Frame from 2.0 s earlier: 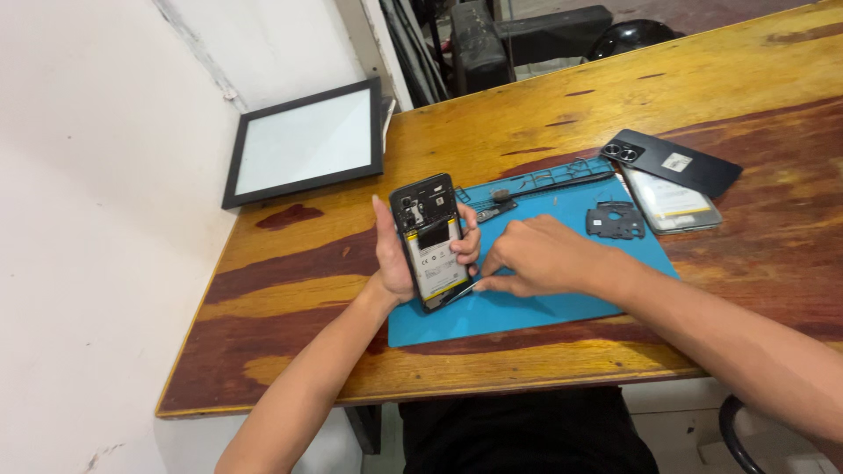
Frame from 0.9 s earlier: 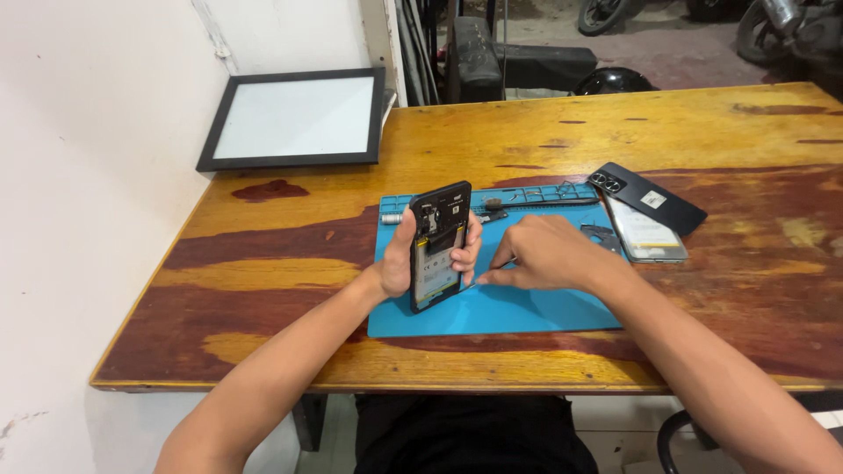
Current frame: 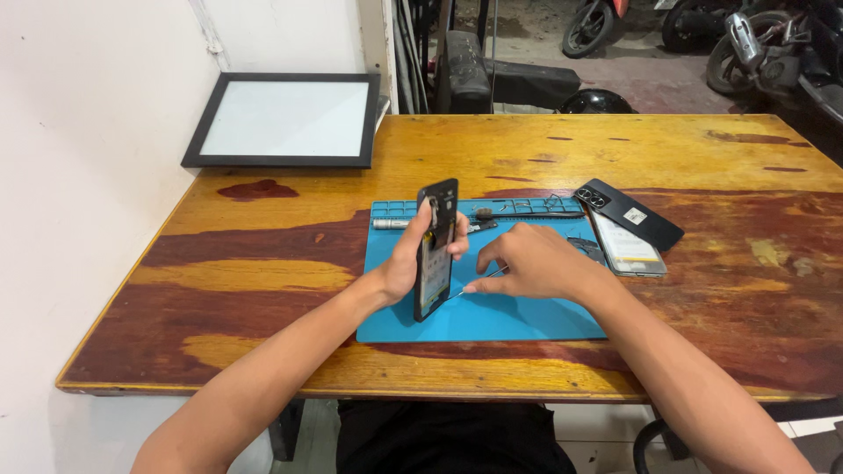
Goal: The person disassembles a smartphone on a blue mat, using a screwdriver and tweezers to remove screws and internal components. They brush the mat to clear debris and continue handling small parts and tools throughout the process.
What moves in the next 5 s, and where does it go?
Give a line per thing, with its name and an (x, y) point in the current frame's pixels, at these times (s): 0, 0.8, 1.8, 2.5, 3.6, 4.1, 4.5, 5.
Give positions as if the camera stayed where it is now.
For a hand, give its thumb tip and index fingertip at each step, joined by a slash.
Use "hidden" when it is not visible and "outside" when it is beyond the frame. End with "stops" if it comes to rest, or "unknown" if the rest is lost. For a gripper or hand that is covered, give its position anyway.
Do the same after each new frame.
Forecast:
thin metal pry tool: (490, 275) (494, 197) (507, 220) (510, 223) (511, 228) (504, 230) (478, 250) (469, 261)
left hand: (423, 205)/(462, 236) (428, 246)/(457, 205) (435, 250)/(453, 176) (442, 254)/(455, 175) (439, 246)/(461, 205) (434, 242)/(457, 237) (431, 246)/(453, 209) (431, 254)/(452, 219)
right hand: (469, 297)/(483, 276) (506, 214)/(479, 190) (491, 209)/(484, 199) (488, 210)/(482, 207) (478, 226)/(474, 206) (478, 218)/(473, 208) (457, 245)/(445, 217) (456, 262)/(440, 238)

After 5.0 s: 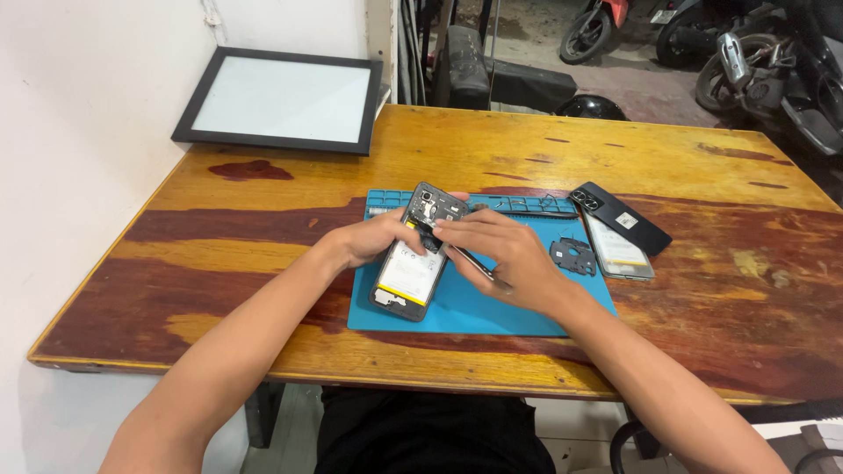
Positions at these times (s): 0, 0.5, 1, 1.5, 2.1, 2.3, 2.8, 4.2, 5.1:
thin metal pry tool: (465, 255) (461, 252) (467, 243) (476, 232) (503, 232) (510, 231) (514, 226) (520, 207) (507, 208)
left hand: (425, 247)/(446, 214) (431, 249)/(445, 219) (439, 252)/(454, 229) (442, 254)/(457, 238) (442, 255)/(455, 236) (441, 259)/(459, 222) (437, 264)/(460, 211) (448, 250)/(460, 182) (447, 251)/(459, 182)
right hand: (452, 256)/(438, 231) (452, 263)/(432, 236) (457, 254)/(437, 225) (464, 238)/(452, 207) (487, 230)/(475, 212) (497, 238)/(480, 216) (503, 233)/(480, 212) (503, 200)/(482, 187) (497, 201)/(476, 185)

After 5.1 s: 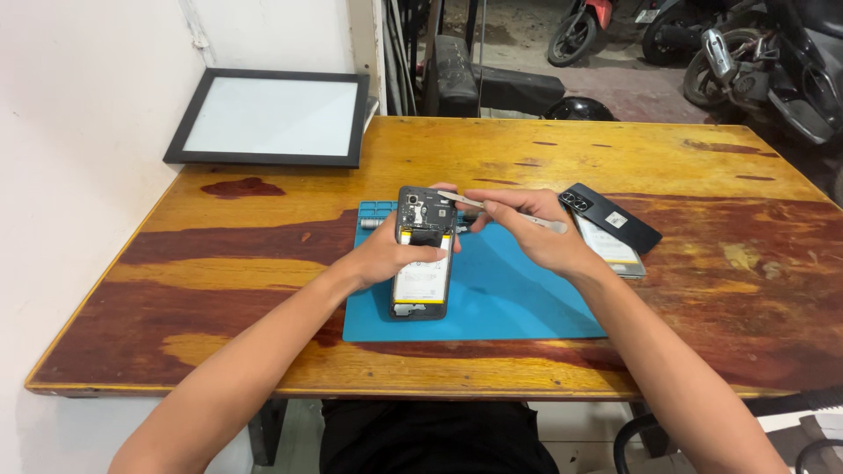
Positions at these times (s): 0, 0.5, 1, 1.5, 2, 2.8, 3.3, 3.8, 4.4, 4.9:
thin metal pry tool: (502, 211) (513, 211) (508, 214) (516, 210) (507, 212) (519, 210) (515, 213) (519, 211) (495, 222) (499, 218)
left hand: (444, 255)/(453, 187) (445, 257)/(455, 191) (448, 257)/(459, 193) (446, 257)/(457, 191) (447, 256)/(456, 190) (446, 257)/(456, 194) (448, 258)/(456, 194) (449, 261)/(460, 205) (456, 260)/(467, 231) (457, 264)/(468, 239)
right hand: (491, 204)/(470, 190) (496, 209)/(477, 195) (498, 211)/(478, 197) (499, 209)/(479, 196) (498, 208)/(479, 195) (501, 209)/(483, 199) (502, 209)/(482, 198) (501, 207)/(483, 194) (484, 221)/(465, 202) (485, 217)/(468, 201)

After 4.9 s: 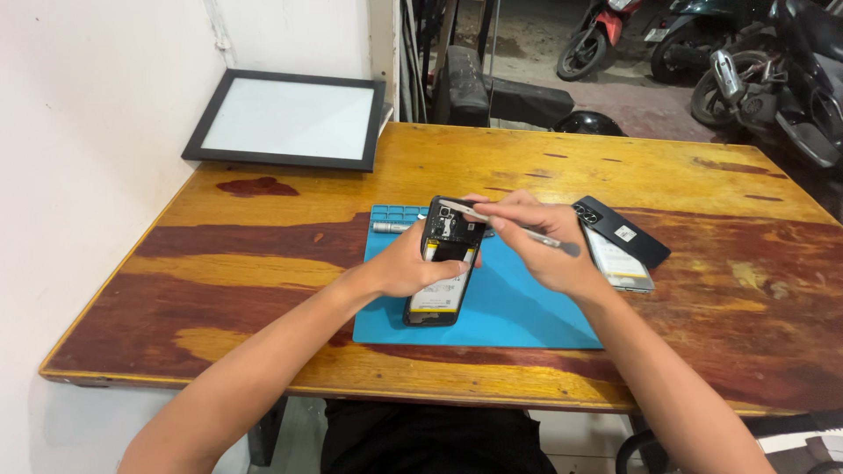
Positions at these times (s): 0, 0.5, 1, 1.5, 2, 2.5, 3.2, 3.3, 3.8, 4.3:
opened smartphone with exposed battery: (444, 262) (442, 260) (438, 260) stops
thin metal pry tool: (510, 226) (529, 218) (519, 219) (536, 214) (530, 217) (540, 232) (535, 242) (534, 237) (535, 204) (513, 226)
left hand: (465, 270)/(477, 246) (463, 265)/(474, 237) (460, 263)/(472, 217) (458, 262)/(466, 198) (459, 263)/(469, 196) (457, 263)/(469, 202) (452, 265)/(473, 218) (453, 262)/(474, 218) (455, 268)/(481, 221) (455, 268)/(482, 218)
right hand: (496, 225)/(480, 209) (513, 218)/(498, 203) (504, 219)/(488, 204) (515, 214)/(500, 202) (513, 215)/(500, 204) (521, 228)/(502, 226) (514, 255)/(505, 245) (513, 254)/(502, 244) (522, 211)/(510, 221) (496, 238)/(487, 245)

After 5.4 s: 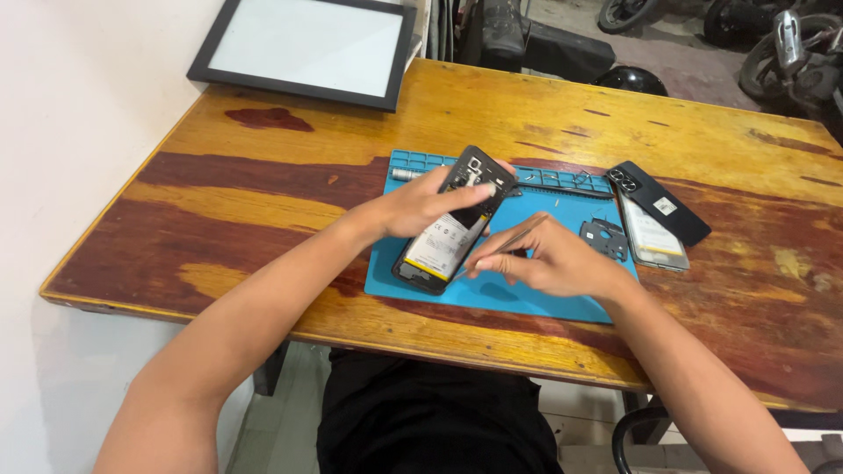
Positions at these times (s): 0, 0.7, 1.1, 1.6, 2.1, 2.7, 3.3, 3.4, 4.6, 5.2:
opened smartphone with exposed battery: (453, 220) (445, 188) (440, 187) (440, 187) (444, 185) (453, 187) (465, 196) (466, 193) (449, 190) (453, 193)
thin metal pry tool: (499, 249) (512, 229) (514, 229) (512, 229) (521, 255) (489, 242) (485, 238) (484, 237) (466, 253) (465, 253)
left hand: (488, 191)/(511, 174) (427, 119)/(483, 114) (430, 120)/(478, 119) (433, 120)/(480, 118) (441, 124)/(487, 114) (457, 141)/(492, 115) (478, 154)/(506, 154) (480, 158)/(504, 149) (446, 140)/(483, 118) (458, 147)/(489, 120)
right hand: (479, 267)/(469, 270) (493, 242)/(483, 237) (495, 243)/(481, 236) (497, 250)/(472, 236) (509, 253)/(494, 244) (517, 249)/(487, 240) (524, 240)/(494, 235) (524, 239)/(492, 234) (509, 261)/(475, 247) (504, 259)/(474, 248)

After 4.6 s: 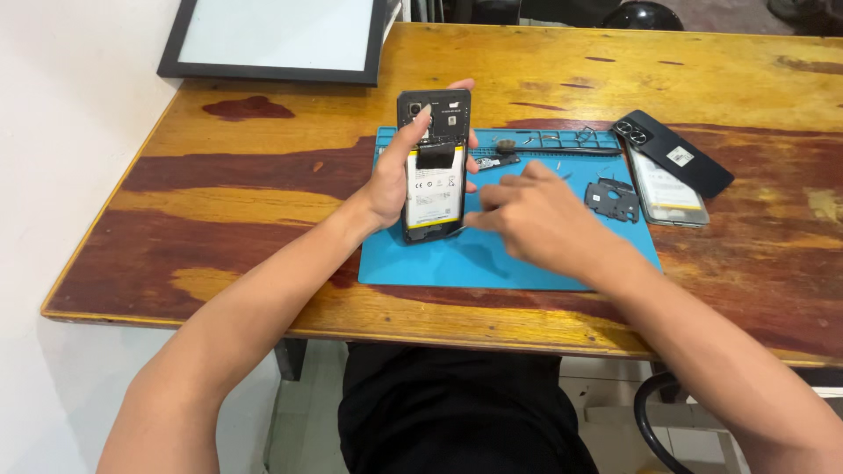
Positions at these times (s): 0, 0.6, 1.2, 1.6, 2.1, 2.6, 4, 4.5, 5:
opened smartphone with exposed battery: (435, 165) (439, 168) (434, 167) (431, 166) (434, 170) (443, 174) (467, 189) stops
thin metal pry tool: (464, 229) (461, 229) (442, 238) (438, 236) (437, 217) (451, 202) (484, 176) (516, 151) (521, 134)
left hand: (423, 111)/(465, 81) (434, 117)/(471, 82) (369, 98)/(467, 84) (368, 97)/(460, 82) (366, 100)/(461, 82) (376, 108)/(468, 85) (435, 131)/(499, 106) (445, 135)/(505, 106) (470, 153)/(503, 106)
right hand: (510, 233)/(472, 222) (504, 232)/(471, 224) (481, 257)/(441, 234) (458, 254)/(428, 232) (465, 241)/(433, 211) (470, 225)/(445, 189) (484, 188)/(486, 161) (513, 145)/(509, 156) (517, 140)/(511, 159)

